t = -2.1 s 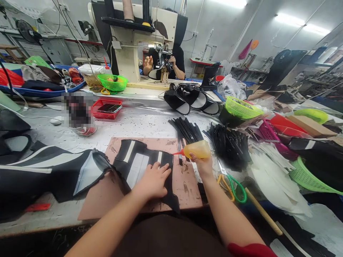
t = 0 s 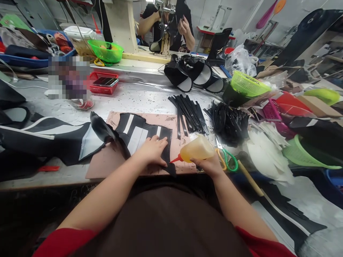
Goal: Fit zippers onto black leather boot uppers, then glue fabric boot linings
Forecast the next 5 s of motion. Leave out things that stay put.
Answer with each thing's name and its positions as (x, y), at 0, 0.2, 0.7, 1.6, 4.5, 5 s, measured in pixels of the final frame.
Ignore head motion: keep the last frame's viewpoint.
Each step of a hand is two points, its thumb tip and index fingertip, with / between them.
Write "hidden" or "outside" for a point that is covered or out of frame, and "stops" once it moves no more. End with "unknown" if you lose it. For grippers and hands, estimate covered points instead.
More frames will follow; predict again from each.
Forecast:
yellow glue bottle with red nozzle: (196, 149) (198, 152) (199, 153) (219, 145) hidden (168, 129)
black boot upper with white lining: (137, 141) (137, 140) (137, 140) (120, 143) (116, 141) (117, 142)
left hand: (165, 167)/(167, 145) (165, 167)/(167, 145) (166, 166)/(167, 144) (112, 145)/(115, 149) (146, 161)/(142, 132) (147, 161)/(142, 132)
right hand: (190, 159)/(195, 143) (192, 163)/(197, 145) (193, 164)/(197, 144) (223, 148)/(215, 139) unknown

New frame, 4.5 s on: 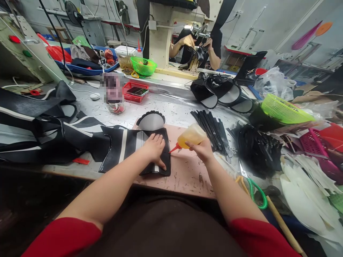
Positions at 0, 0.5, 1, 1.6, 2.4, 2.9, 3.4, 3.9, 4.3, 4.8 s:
yellow glue bottle with red nozzle: hidden (193, 143) (195, 155) (196, 161) (231, 158) (238, 163) (246, 169) (272, 185) (276, 162) (272, 173)
black boot upper with white lining: (140, 145) (141, 146) (140, 146) (140, 146) (140, 148) (148, 71) (149, 79) stops
left hand: (165, 170)/(164, 140) (166, 170)/(165, 140) (166, 170)/(165, 140) (167, 170)/(165, 140) (156, 134)/(155, 139) (142, 72)/(140, 66) (173, 118)/(174, 116) (223, 165)/(231, 162) (226, 178)/(229, 170) (211, 184)/(217, 174)

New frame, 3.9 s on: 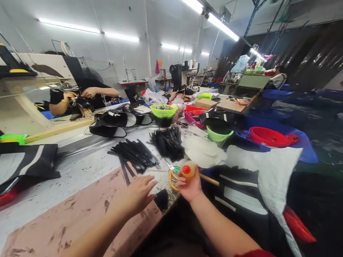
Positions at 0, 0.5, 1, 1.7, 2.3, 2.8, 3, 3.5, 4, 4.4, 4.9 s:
yellow glue bottle with red nozzle: (188, 171) (181, 153) (185, 161) stops
black boot upper with white lining: (241, 198) (241, 198) (241, 193) (241, 190) (165, 225) (51, 174) (86, 216) (100, 211) (102, 212) (103, 206) (106, 213)
white fabric toe lining piece: hidden hidden (204, 147) (204, 147) (202, 150) (215, 149) (163, 178) outside outside outside outside
left hand: (151, 193)/(156, 183) (158, 204)/(159, 192) (154, 222)/(157, 204) (193, 236)/(192, 211) (161, 199)/(162, 186) (21, 232)/(46, 209) outside/(104, 254) outside outside outside outside
right hand: (195, 162)/(183, 169) (186, 154)/(179, 158) (277, 251)/(262, 232) (246, 201)/(244, 206) (216, 158)/(214, 157) (217, 163)/(220, 162) (167, 195)/(171, 198) (106, 255)/(115, 248) (112, 251)/(119, 246) outside (113, 217)/(100, 213)

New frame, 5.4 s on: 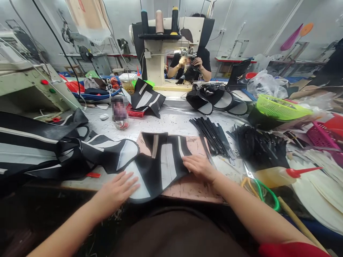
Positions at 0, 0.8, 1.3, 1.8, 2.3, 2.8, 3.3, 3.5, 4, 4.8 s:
yellow glue bottle with red nozzle: (274, 176) (274, 176) (274, 176) (277, 176) (256, 148) (212, 138) (210, 138) (210, 140) (210, 140) (213, 153)
black boot upper with white lining: (161, 164) (154, 159) (153, 159) (157, 152) (152, 158) stops
white fabric toe lining piece: (134, 182) (124, 163) (122, 159) (128, 156) (119, 157) stops
black zipper strip: (202, 145) (202, 145) (207, 140) (213, 155) stops
left hand: (127, 188)/(140, 186) (179, 178)/(184, 169) (171, 170)/(176, 168) (188, 177)/(177, 174) (184, 172)/(184, 161) (182, 182)/(185, 158) unknown
right hand: (186, 165)/(181, 164) (196, 172)/(192, 166) (209, 154)/(203, 145) (266, 168)/(257, 164) (243, 151)/(257, 143) (208, 139)/(215, 136) (205, 140)/(213, 136) (205, 144)/(213, 138) (206, 143)/(213, 138) (208, 155)/(214, 148)

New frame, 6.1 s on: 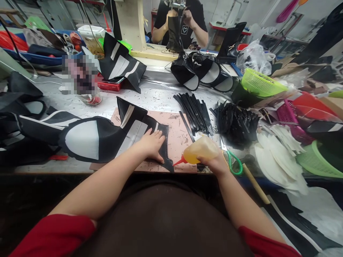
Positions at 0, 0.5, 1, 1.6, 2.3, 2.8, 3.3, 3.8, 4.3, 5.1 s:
yellow glue bottle with red nozzle: (200, 151) (222, 154) (247, 161) (239, 159) (223, 153) (205, 130) (173, 108) (171, 108) (174, 110) (181, 126)
black boot upper with white lining: (129, 138) (132, 135) (148, 131) (138, 119) (129, 144) (133, 138) stops
white fabric toe lining piece: (83, 140) (83, 143) (129, 95) (160, 100) (152, 106) (147, 110) (141, 113) (142, 113) stops
left hand: (163, 164)/(164, 138) (138, 126)/(120, 113) (148, 114)/(154, 116) (149, 122)/(154, 128) (153, 151)/(156, 143) (154, 153)/(155, 133) (156, 156)/(153, 130) stops
right hand: (195, 157)/(201, 143) (230, 152)/(218, 147) (259, 161)/(244, 153) (252, 160)/(236, 151) (234, 154)/(221, 147) (208, 130)/(204, 127) (168, 110)/(177, 105) (167, 110)/(176, 105) (169, 113)/(177, 107) (177, 129)/(184, 118)

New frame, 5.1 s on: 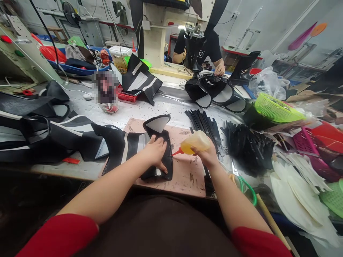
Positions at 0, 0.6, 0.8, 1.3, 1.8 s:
yellow glue bottle with red nozzle: (195, 143) (199, 155) (200, 160) (201, 169) (230, 169)
left hand: (166, 172)/(166, 143) (167, 173)/(167, 142) (167, 173)/(167, 142) (168, 173)/(168, 142) (161, 148)/(164, 147)
right hand: (191, 147)/(197, 136) (195, 160)/(202, 149) (196, 163)/(202, 152) (197, 175)/(205, 160) (223, 166)/(231, 159)

